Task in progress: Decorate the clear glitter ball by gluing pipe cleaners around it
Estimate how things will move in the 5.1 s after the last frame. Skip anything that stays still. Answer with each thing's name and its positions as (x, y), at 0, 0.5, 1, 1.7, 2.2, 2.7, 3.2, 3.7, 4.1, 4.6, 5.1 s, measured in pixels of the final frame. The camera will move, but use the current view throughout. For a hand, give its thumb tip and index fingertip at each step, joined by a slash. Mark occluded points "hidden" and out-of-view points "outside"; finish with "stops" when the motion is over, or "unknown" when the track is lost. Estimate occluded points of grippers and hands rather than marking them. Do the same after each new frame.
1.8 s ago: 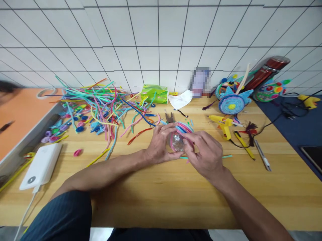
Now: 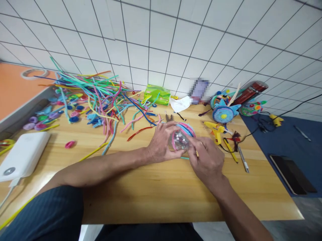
clear glitter ball wrapped with pipe cleaners: (182, 138) (182, 138) (181, 137) (189, 149) (185, 150) (184, 151) (180, 151) (181, 149) (182, 148) (181, 152) (182, 144)
left hand: (184, 149)/(181, 128) (184, 148)/(182, 127) (186, 148)/(179, 127) (180, 142)/(185, 134) (178, 144)/(182, 144) (177, 145)/(180, 147) (178, 144)/(187, 131) (178, 149)/(190, 135) (179, 149)/(188, 138) (182, 153)/(186, 141) (180, 148)/(183, 131)
right hand: (193, 143)/(186, 136) (196, 144)/(188, 135) (187, 149)/(187, 133) (189, 158)/(193, 145) (186, 160)/(188, 144) (186, 162)/(185, 144) (183, 163)/(182, 143) (193, 151)/(186, 143) (194, 145)/(190, 147) (192, 148)/(189, 150) (200, 142)/(202, 139)

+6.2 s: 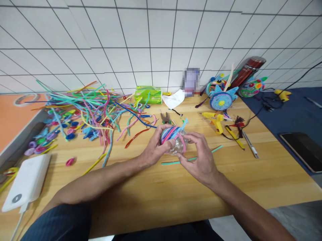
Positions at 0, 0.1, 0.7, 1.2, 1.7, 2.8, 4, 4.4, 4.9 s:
clear glitter ball wrapped with pipe cleaners: (174, 140) (174, 140) (174, 141) (165, 128) (166, 128) (169, 136) stops
yellow hot glue gun: (215, 119) (215, 119) (215, 119) (215, 119) (215, 119) (215, 119) (215, 118) (212, 124) (204, 136)
left hand: (175, 141)/(172, 128) (175, 141)/(172, 129) (172, 134)/(171, 126) (161, 116)/(167, 119) (159, 118)/(162, 118) (169, 137)/(164, 126) (170, 142)/(165, 124) (171, 145)/(167, 126) (172, 144)/(169, 126)
right hand: (180, 150)/(183, 136) (180, 151)/(182, 136) (170, 154)/(177, 130) (172, 124)/(172, 113) (166, 138)/(167, 118) (170, 144)/(173, 132) (211, 124)/(218, 121) unknown

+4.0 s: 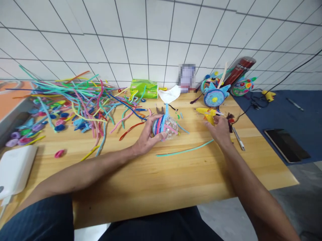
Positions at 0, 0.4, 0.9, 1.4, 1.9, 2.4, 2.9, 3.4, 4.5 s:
yellow hot glue gun: (208, 114) (206, 118) (201, 128) (197, 130) (196, 131) (195, 133) stops

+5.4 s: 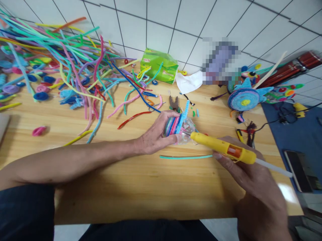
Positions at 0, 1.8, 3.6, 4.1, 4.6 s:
clear glitter ball wrapped with pipe cleaners: (180, 127) (179, 127) (138, 56) (144, 62) (175, 124)
yellow hot glue gun: (224, 147) (235, 120) (233, 122) stops
small metal scissors: hidden hidden hidden (173, 100) (190, 150)
short pink pipe cleaner piece: (161, 102) (161, 102) (160, 101) (167, 104) (186, 157)
left hand: (180, 138)/(180, 117) (178, 134)/(176, 113) (126, 50)/(122, 40) (139, 57)/(132, 44) (177, 136)/(176, 110)
right hand: (215, 152)/(210, 147) (227, 130)/(232, 133) (163, 101)/(164, 102) (183, 108)/(179, 107) (193, 145)/(194, 148)

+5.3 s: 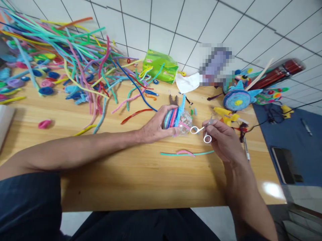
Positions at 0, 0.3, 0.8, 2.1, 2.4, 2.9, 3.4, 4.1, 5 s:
small metal scissors: (203, 131) (211, 134) (195, 137) (193, 134) (194, 133) (193, 133) (206, 134) (196, 137) (198, 136)
right hand: (204, 127)/(205, 127) (208, 131)/(207, 134) (191, 136)/(185, 138) (192, 131)/(186, 134) (192, 131)/(187, 134) (193, 131)/(186, 134) (200, 131)/(196, 130) (193, 134)/(187, 134) (195, 133)/(191, 133)

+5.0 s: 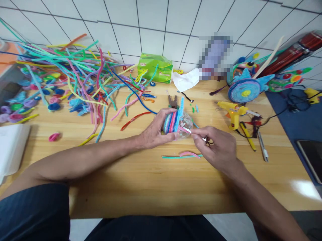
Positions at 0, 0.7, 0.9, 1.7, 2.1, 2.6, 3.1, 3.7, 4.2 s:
right hand: (195, 133)/(190, 133) (192, 134)/(185, 136) (192, 134)/(185, 136) (191, 135)/(185, 139) (190, 133)/(184, 133) (190, 135)/(181, 136) (193, 135)/(185, 134) (191, 134)/(183, 135) (190, 135)/(182, 134)

